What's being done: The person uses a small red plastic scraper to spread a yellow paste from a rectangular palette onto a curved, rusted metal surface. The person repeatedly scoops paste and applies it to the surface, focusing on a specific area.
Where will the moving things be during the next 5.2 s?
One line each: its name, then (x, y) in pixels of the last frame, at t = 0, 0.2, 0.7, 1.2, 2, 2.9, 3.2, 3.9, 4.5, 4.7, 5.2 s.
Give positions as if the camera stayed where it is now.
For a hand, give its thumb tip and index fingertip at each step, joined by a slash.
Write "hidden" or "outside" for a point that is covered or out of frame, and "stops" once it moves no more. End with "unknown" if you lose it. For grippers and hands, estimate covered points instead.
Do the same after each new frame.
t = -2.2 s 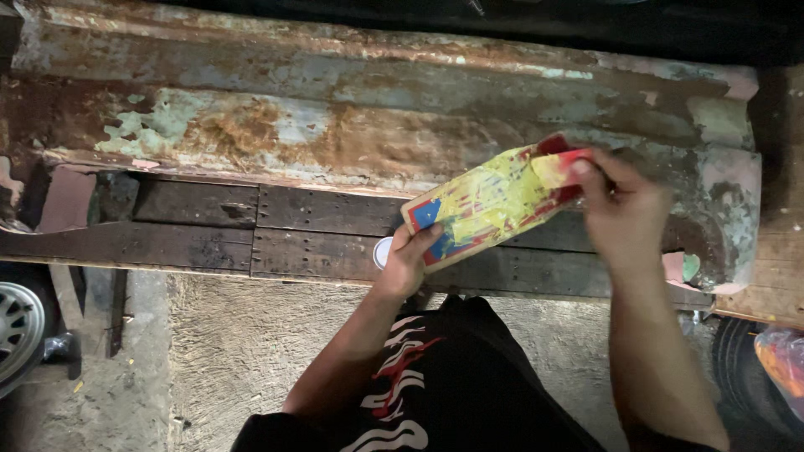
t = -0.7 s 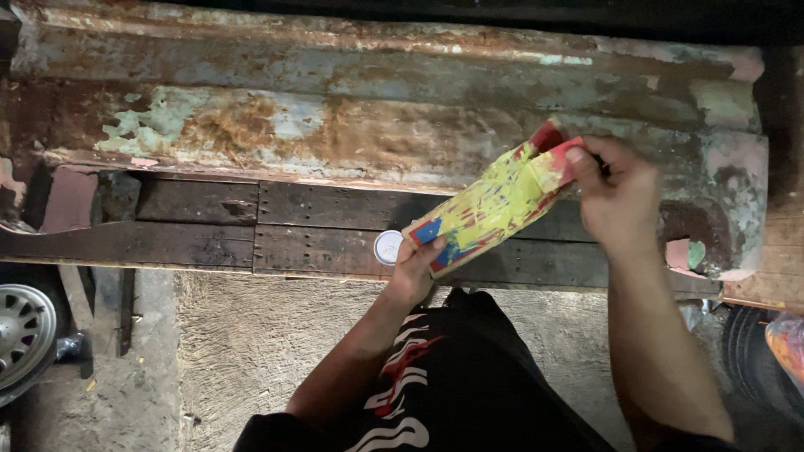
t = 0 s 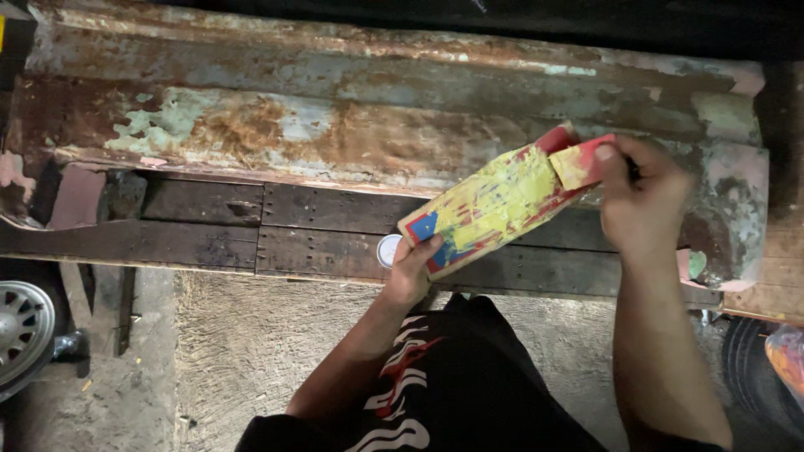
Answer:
red and blue rectangular palette: (492, 205) (487, 208) (486, 198) (489, 197) (483, 200) (496, 201) (500, 209) (497, 215) (500, 221) (497, 224) (488, 220)
small red plastic scraper: (583, 162) (563, 170) (544, 186) (579, 169) (541, 177) (543, 190) (539, 196) (537, 212) (544, 217) (538, 217) (547, 224)
left hand: (438, 239)/(444, 217) (438, 242)/(445, 217) (437, 238)/(442, 214) (437, 235)/(442, 211) (442, 229)/(448, 208) (435, 197)/(453, 200) (441, 201)/(466, 201) (435, 205)/(454, 194) (438, 220)/(459, 215) (437, 224)/(455, 217) (426, 225)/(445, 215)
right hand: (604, 151)/(603, 142) (580, 158)/(580, 147) (565, 172)/(570, 159) (597, 158)/(595, 149) (551, 171)/(552, 161) (556, 198)/(558, 186) (557, 203)/(561, 189) (560, 231)/(541, 222) (561, 212)/(565, 201) (548, 219)/(553, 204) (559, 223)/(569, 211)

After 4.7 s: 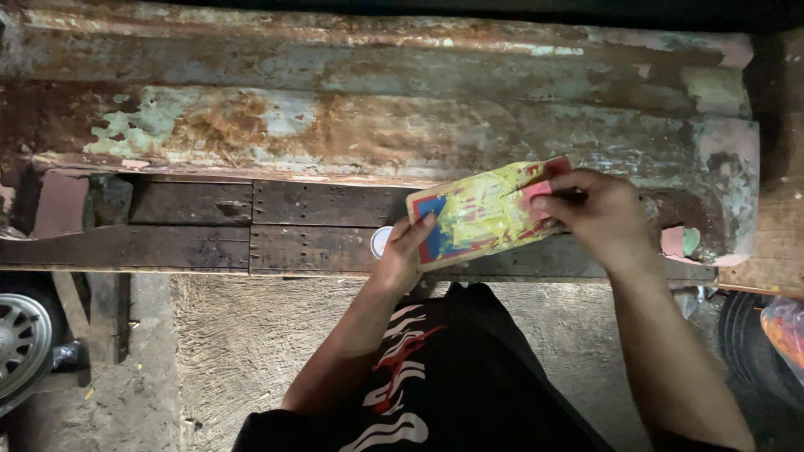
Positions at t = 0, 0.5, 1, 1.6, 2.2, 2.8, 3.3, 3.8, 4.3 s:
red and blue rectangular palette: (490, 212) (480, 209) (490, 202) (483, 202) (474, 185) (484, 172) (477, 168) (479, 171) (510, 222)
small red plastic scraper: (530, 203) (539, 210) (562, 167) (545, 173) (559, 164) (550, 166) (531, 172) (520, 174) (539, 183)
left hand: (429, 214)/(447, 207) (418, 216)/(437, 205) (419, 216)/(439, 207) (418, 221)/(438, 203) (413, 207)/(429, 193) (422, 213)/(432, 194) (418, 211)/(429, 198) (422, 210)/(434, 194) (443, 203)/(461, 199)
right hand: (540, 205)/(545, 190) (551, 208)/(560, 197) (582, 155)/(584, 150) (558, 160)/(554, 154) (583, 155)/(580, 148) (571, 157)/(567, 155) (551, 164)/(546, 163) (543, 166)/(539, 162) (545, 189)/(542, 176)

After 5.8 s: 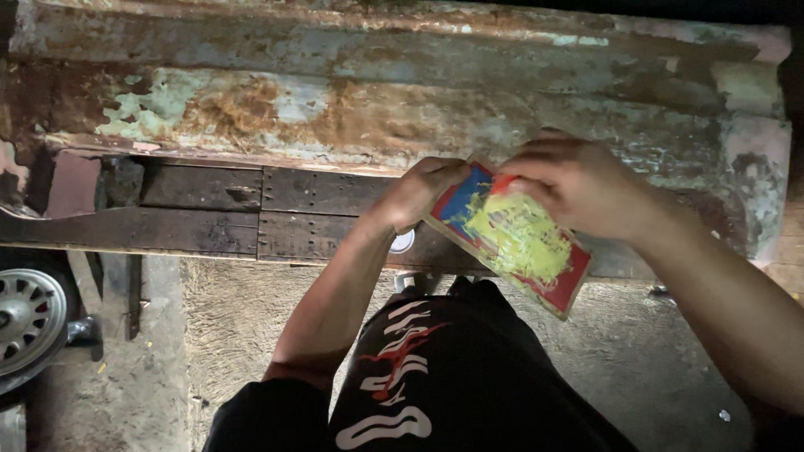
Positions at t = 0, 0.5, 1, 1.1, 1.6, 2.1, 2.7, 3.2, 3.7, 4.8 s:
red and blue rectangular palette: (510, 236) (508, 234) (501, 233) (499, 230) (488, 212) (475, 182) (482, 176) (482, 179) (477, 180) (469, 169)
small red plastic scraper: (501, 187) (489, 215) (482, 203) (486, 204) (492, 179) (520, 162) (507, 192) (492, 196) (493, 200) (473, 222)
left hand: (466, 169)/(481, 175) (464, 161)/(479, 169) (450, 163)/(468, 168) (447, 160)/(464, 163) (413, 181)/(431, 179) (399, 185)/(416, 178) (437, 240)/(440, 196) (439, 249)/(454, 188) (440, 249)/(443, 193) (443, 241)/(451, 201)
right hand: (511, 193)/(497, 180) (501, 215)/(480, 205) (505, 206)/(485, 208) (520, 201)/(482, 195) (506, 190)/(495, 181) (539, 166)/(536, 150) (520, 198)/(524, 185) (505, 192)/(507, 180) (503, 203)/(501, 192) (490, 244)/(476, 223)

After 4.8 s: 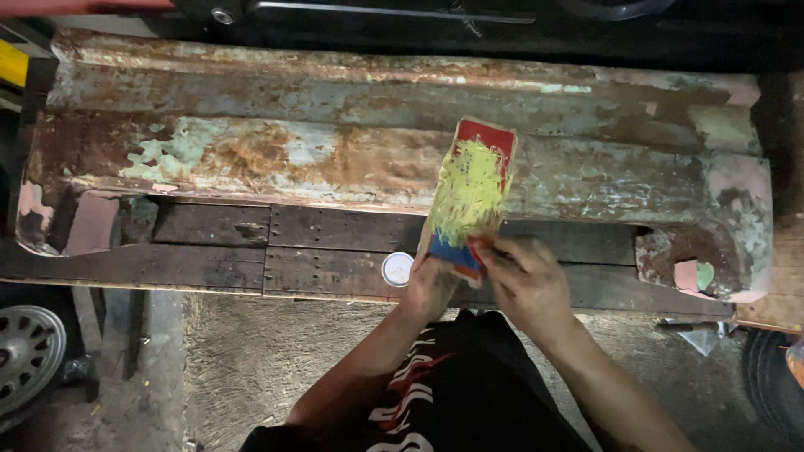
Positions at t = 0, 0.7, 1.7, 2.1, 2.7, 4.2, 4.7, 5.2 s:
red and blue rectangular palette: (471, 198) (462, 206) (498, 208) (500, 219) (524, 235) (615, 224) (609, 220) (598, 215)
small red plastic scraper: (476, 249) (467, 235) (557, 145) (553, 162) (591, 217) (681, 231) (665, 208) (647, 212)
left hand: (448, 268)/(455, 229) (438, 275)/(445, 230) (439, 264)/(458, 210) (439, 258)/(460, 210) (426, 224)/(463, 214) (562, 231)/(584, 217) (555, 232)/(572, 212) (539, 223)/(570, 210)
right hand: (493, 270)/(479, 250) (487, 252)/(474, 235) (573, 138)/(571, 127) (563, 152)/(563, 142) (608, 212)/(604, 209) (698, 234)/(694, 226) (684, 200)/(675, 197) (665, 204)/(656, 201)

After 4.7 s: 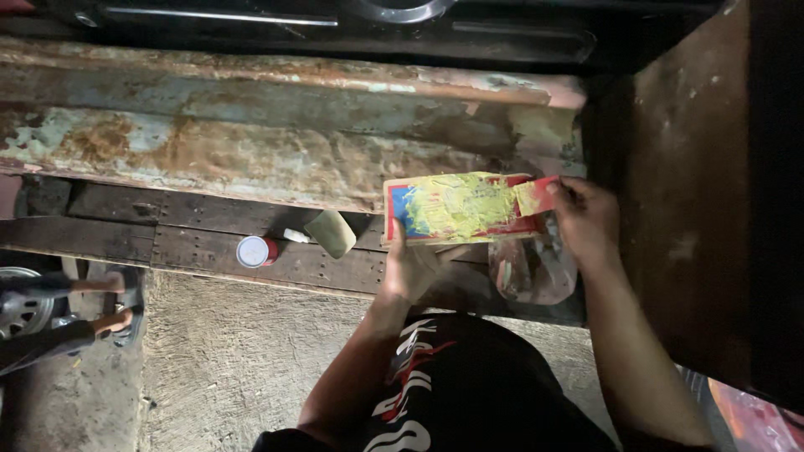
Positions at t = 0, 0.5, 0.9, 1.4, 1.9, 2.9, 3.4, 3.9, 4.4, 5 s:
red and blue rectangular palette: (462, 208) (453, 203) (449, 196) (446, 193) (447, 198) (450, 206) (457, 217) (451, 225) (443, 210) (440, 217)
small red plastic scraper: (536, 196) (515, 200) (499, 195) (480, 186) (475, 179) (479, 173) (460, 155) (450, 185) (441, 159) (445, 187)
left hand: (392, 219)/(434, 200) (384, 209)/(433, 198) (384, 202)/(430, 189) (388, 199)/(433, 188) (389, 199)/(436, 188) (403, 198)/(424, 183) (404, 180)/(431, 175) (396, 185)/(424, 177) (390, 179)/(416, 171) (394, 180)/(416, 169)
right hand: (551, 188)/(550, 184) (528, 192)/(528, 189) (512, 188)/(519, 180) (491, 179)/(496, 170) (483, 170)/(486, 161) (484, 173)/(485, 167) (460, 149)/(463, 140) (451, 180)/(448, 165) (442, 154)/(444, 145) (453, 187)/(451, 181)

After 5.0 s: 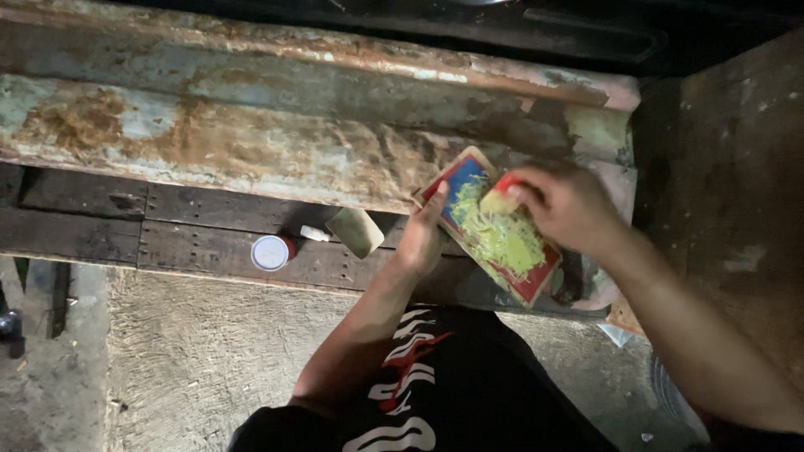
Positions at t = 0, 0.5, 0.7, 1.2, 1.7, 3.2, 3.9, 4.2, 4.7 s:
red and blue rectangular palette: (491, 226) (492, 243) (492, 243) (495, 240) (489, 241) (474, 225) (478, 229) (474, 240) (467, 228)
small red plastic scraper: (501, 195) (488, 189) (479, 206) (491, 183) (470, 221) (477, 200) (478, 168) (469, 183) (471, 206)
left hand: (443, 184)/(463, 172) (435, 179)/(461, 178) (435, 179)/(461, 183) (439, 181)/(466, 180) (437, 175)/(468, 178) (420, 176)/(449, 169) (419, 180)/(447, 174) (419, 180)/(446, 179) (408, 177)/(435, 174)
right hand: (512, 196)/(506, 188) (489, 184)/(489, 173) (489, 203)/(482, 193) (495, 180)/(486, 173) (483, 226)/(474, 217) (488, 193)/(482, 194) (484, 161)/(481, 148) (477, 177)/(471, 166) (478, 200)/(473, 196)

